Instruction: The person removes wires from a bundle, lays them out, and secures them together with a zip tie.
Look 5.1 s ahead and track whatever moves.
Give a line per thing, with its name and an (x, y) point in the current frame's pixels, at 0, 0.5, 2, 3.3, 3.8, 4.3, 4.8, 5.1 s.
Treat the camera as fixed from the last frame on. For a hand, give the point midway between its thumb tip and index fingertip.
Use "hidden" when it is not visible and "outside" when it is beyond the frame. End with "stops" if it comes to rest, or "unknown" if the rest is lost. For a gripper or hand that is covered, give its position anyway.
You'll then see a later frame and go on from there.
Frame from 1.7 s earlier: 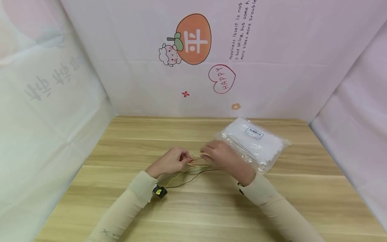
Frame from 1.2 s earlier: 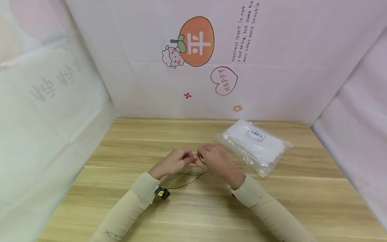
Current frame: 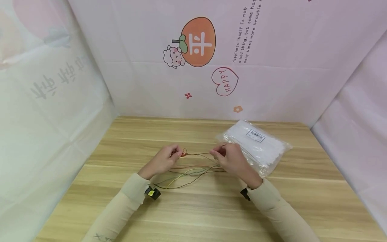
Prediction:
left hand: (185, 155) (183, 154) (183, 162) (159, 159) (159, 161) (153, 167) (146, 164) (149, 160)
right hand: (215, 154) (221, 159) (222, 158) (241, 155) (242, 155) (241, 158) (243, 161) (235, 160)

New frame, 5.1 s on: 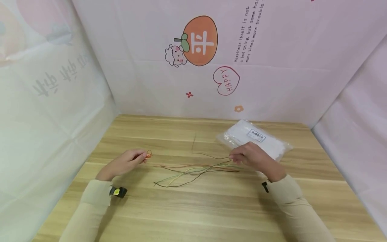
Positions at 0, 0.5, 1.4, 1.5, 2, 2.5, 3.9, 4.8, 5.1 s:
left hand: (150, 159) (156, 156) (175, 162) (177, 162) (182, 164) (192, 163) (191, 159) (170, 164) (165, 165)
right hand: (236, 160) (217, 165) (225, 165) (225, 165) (223, 160) (206, 164) (204, 162) (225, 155) (225, 156)

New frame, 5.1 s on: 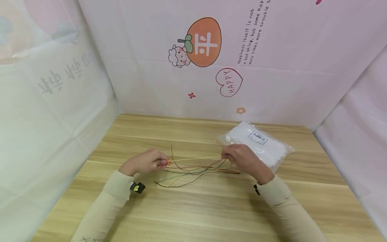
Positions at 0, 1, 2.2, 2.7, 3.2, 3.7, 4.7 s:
left hand: (167, 165) (155, 167) (182, 161) (194, 162) (193, 163) (193, 162) (177, 156)
right hand: (227, 158) (228, 161) (216, 159) (201, 158) (207, 160) (207, 161) (225, 151)

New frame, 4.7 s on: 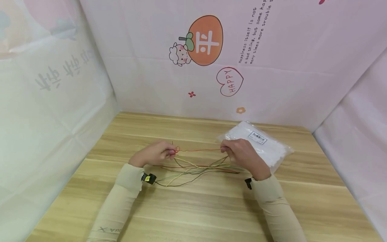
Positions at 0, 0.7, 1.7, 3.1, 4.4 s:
left hand: (177, 155) (170, 157) (164, 157) (152, 154) (170, 157)
right hand: (225, 150) (228, 150) (230, 150) (235, 150) (231, 156)

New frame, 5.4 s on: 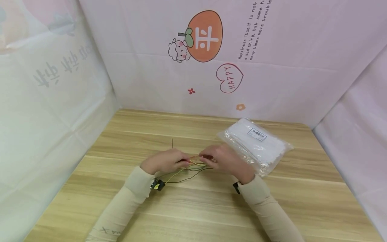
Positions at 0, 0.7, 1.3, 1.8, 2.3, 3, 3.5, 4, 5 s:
left hand: (191, 167) (194, 166) (195, 166) (196, 165) (189, 163) (178, 156) (175, 154) (172, 154) (166, 156)
right hand: (204, 159) (203, 160) (205, 156) (203, 155) (212, 154) (220, 151) (223, 152) (225, 151) (228, 150)

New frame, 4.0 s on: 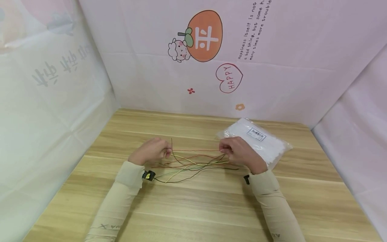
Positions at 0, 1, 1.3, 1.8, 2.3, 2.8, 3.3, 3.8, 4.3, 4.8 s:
left hand: (172, 154) (166, 156) (165, 156) (169, 158) (172, 158) (182, 157) (194, 169) (191, 167) (191, 163) (191, 162)
right hand: (225, 151) (228, 149) (228, 150) (229, 151) (225, 154) (224, 155) (228, 151) (242, 143) (252, 141) (257, 149)

